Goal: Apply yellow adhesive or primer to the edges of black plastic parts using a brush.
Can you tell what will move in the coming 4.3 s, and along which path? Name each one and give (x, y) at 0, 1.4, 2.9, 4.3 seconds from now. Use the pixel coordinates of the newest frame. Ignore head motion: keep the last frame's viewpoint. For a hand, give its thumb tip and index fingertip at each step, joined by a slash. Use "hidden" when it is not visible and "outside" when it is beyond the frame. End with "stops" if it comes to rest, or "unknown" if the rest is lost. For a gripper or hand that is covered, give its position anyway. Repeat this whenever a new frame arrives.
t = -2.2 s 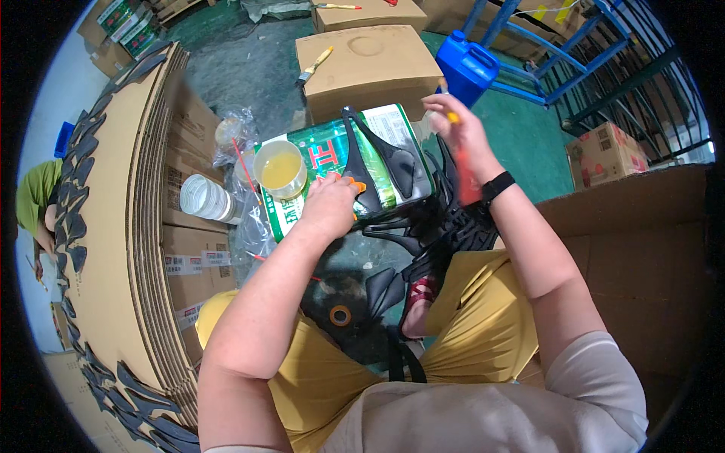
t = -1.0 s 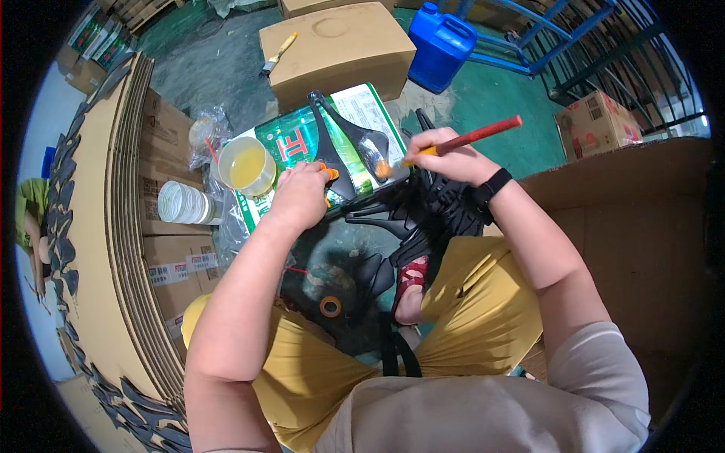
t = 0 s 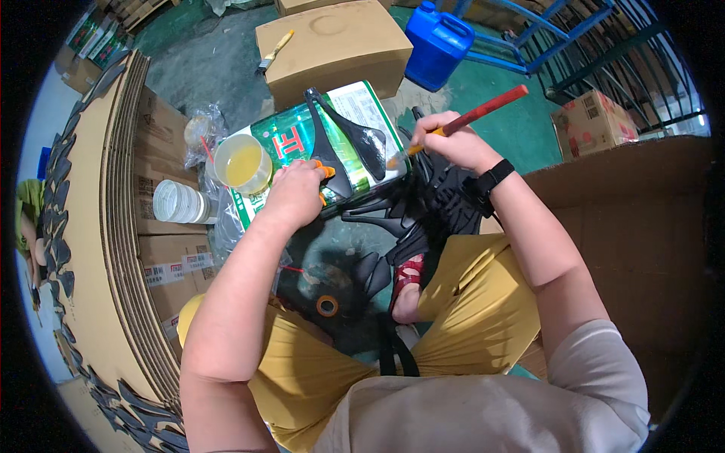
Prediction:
red and yellow long-handled brush: (455, 126) (415, 113) (402, 143) (406, 142)
left hand: (311, 191)/(322, 176) (313, 197)/(322, 180) (306, 175)/(303, 161) (266, 196)/(266, 169)
right hand: (419, 140)/(419, 144) (381, 117)/(385, 119) (370, 155)/(360, 147) (368, 152)/(362, 152)

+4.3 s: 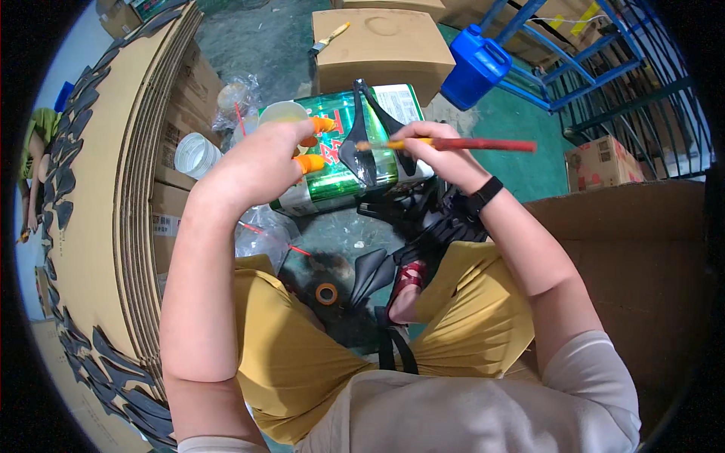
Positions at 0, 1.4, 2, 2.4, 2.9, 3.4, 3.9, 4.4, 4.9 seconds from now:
red and yellow long-handled brush: (444, 144) (416, 152) (445, 176) (461, 159) (546, 74) (540, 67) (582, 81) (580, 80) (518, 53)
pair of black plastic parts: (375, 133) (375, 133) (375, 133) (375, 133) (375, 133) (373, 138) (417, 145) (202, 38) (130, 55)
left hand: (312, 161)/(316, 137) (279, 168)/(296, 141) (284, 166)/(290, 141) (278, 135)/(283, 116) (346, 75)/(346, 66) (357, 84)/(356, 79) (369, 45)/(374, 38) (145, 131)/(156, 134) (166, 83)/(170, 79)
right hand: (409, 145)/(402, 145) (388, 151)/(379, 144) (417, 192)/(405, 189) (435, 177)/(420, 176) (541, 57)/(520, 46) (535, 52)/(514, 42) (576, 60)/(560, 44) (582, 64)/(565, 47) (516, 36)/(497, 28)

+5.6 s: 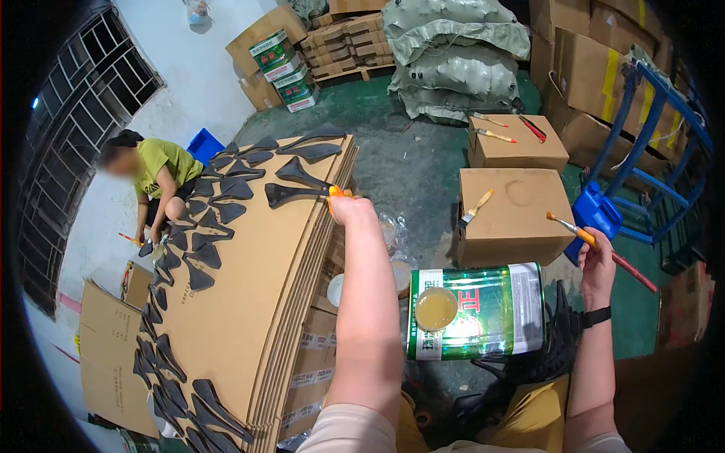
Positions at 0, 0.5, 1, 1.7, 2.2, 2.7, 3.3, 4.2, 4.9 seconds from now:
red and yellow long-handled brush: (603, 248) (592, 245) (588, 246) (585, 248) (595, 252) (671, 318) (678, 357) (631, 348) (579, 355)
pair of black plastic parts: hidden hidden hidden hidden hidden hidden (455, 428) (525, 427) (514, 417)
left hand: (331, 191)/(331, 189) (322, 182)/(322, 176) (332, 181)/(335, 172) (330, 175)/(334, 166) (356, 208)/(367, 205) (491, 381)/(480, 391) (471, 409)/(471, 396) (505, 371)/(509, 364) (489, 339)/(503, 311)
right hand: (602, 233)/(590, 229) (589, 232)/(578, 228) (586, 233)/(573, 229) (582, 236)/(570, 232) (591, 236)/(579, 229) (651, 244)/(640, 225) (680, 311)/(670, 293) (621, 329)/(612, 312) (543, 347)/(554, 338)

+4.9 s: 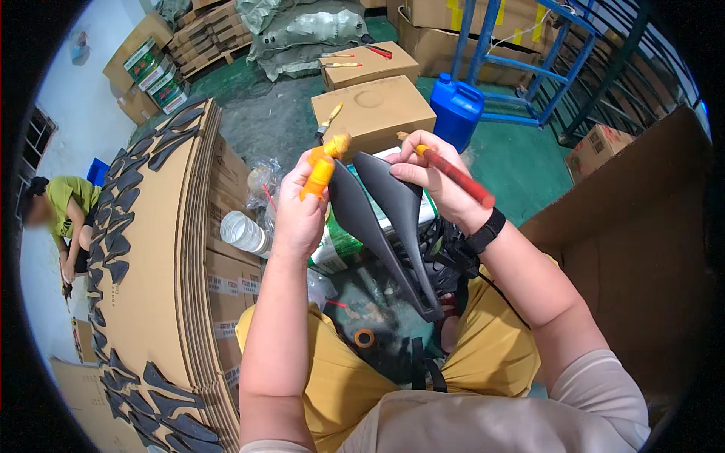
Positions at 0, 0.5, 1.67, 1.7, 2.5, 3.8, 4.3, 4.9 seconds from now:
red and yellow long-handled brush: (442, 165) (430, 168) (394, 183) (395, 183) (403, 189) (380, 178) (379, 111) (322, 161)
pair of black plastic parts: (383, 221) (382, 202) (366, 206) (365, 206) (363, 201) (331, 206) (266, 196) (258, 202)
left hand: (333, 173)/(334, 145) (351, 183)/(320, 136) (344, 167)/(308, 133) (344, 167)/(307, 133) (351, 178)/(345, 160) (334, 196)/(321, 178) (264, 202)/(255, 182) (254, 211)/(248, 192)
right hand: (394, 167)/(403, 158) (396, 150)/(413, 143) (367, 170)/(384, 159) (365, 172)/(383, 161) (365, 173)/(364, 156) (337, 172)/(346, 163) (354, 105)/(343, 129) (305, 185)/(311, 187)

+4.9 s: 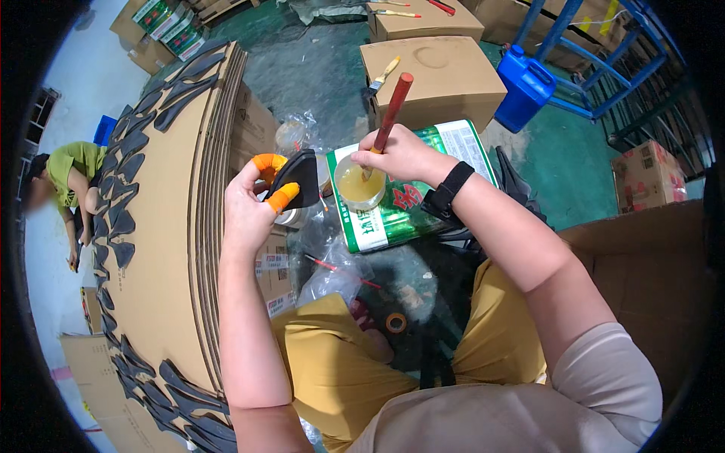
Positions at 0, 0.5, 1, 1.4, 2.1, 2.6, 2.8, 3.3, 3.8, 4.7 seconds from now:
red and yellow long-handled brush: (384, 130) (427, 89) (448, 75) (446, 75) (399, 107) (465, 69) (462, 72) (461, 79) (464, 72) (398, 121)
pair of black plastic parts: (298, 181) (300, 187) (311, 179) (307, 181) (296, 182) (319, 174) (316, 173) (309, 169) (312, 175) (281, 177)
left hand: (293, 193)/(285, 167) (297, 197)/(291, 173) (306, 192)/(300, 167) (302, 193)/(298, 168) (283, 175)/(279, 149) (306, 166)/(301, 136) (306, 165)/(298, 134) (297, 163)/(293, 134) (290, 167)/(293, 135) (236, 157)/(257, 138)
right hand: (360, 160)/(366, 161) (390, 114)/(388, 123) (395, 91)/(395, 106) (394, 85)/(392, 103) (370, 138)/(377, 140) (415, 61)/(399, 83) (412, 67)/(399, 92) (408, 88)/(405, 113) (417, 73)/(408, 94) (365, 146)/(373, 149)

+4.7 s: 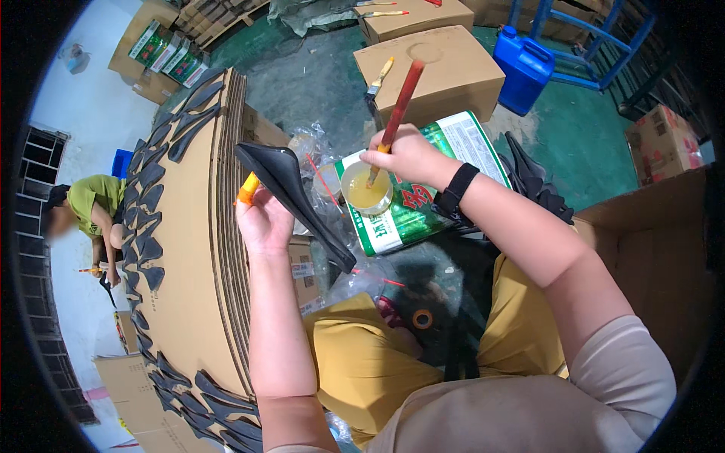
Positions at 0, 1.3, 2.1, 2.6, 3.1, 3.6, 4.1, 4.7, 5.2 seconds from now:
red and yellow long-handled brush: (393, 125) (444, 103) (425, 106) (413, 115) (420, 110) (439, 107) (438, 104) (394, 139) (473, 92)
pair of black plastic parts: (290, 194) (309, 187) (298, 177) (267, 180) (239, 181) (238, 175) (239, 178) (247, 154) (282, 147)
left hand: (246, 180)/(262, 161) (265, 168)/(284, 147) (253, 159)/(266, 139) (220, 166)/(231, 144) (193, 191)/(200, 174) (198, 197)/(204, 179) (199, 194)/(207, 177) (239, 186)/(211, 161) (274, 170)/(247, 146)
right hand: (364, 154)/(374, 156) (379, 102)/(380, 121) (380, 114)/(378, 135) (378, 128)/(377, 147) (390, 115)/(386, 131) (406, 118)/(393, 123) (397, 115)/(392, 123) (370, 168)/(378, 165) (430, 87)/(423, 108)

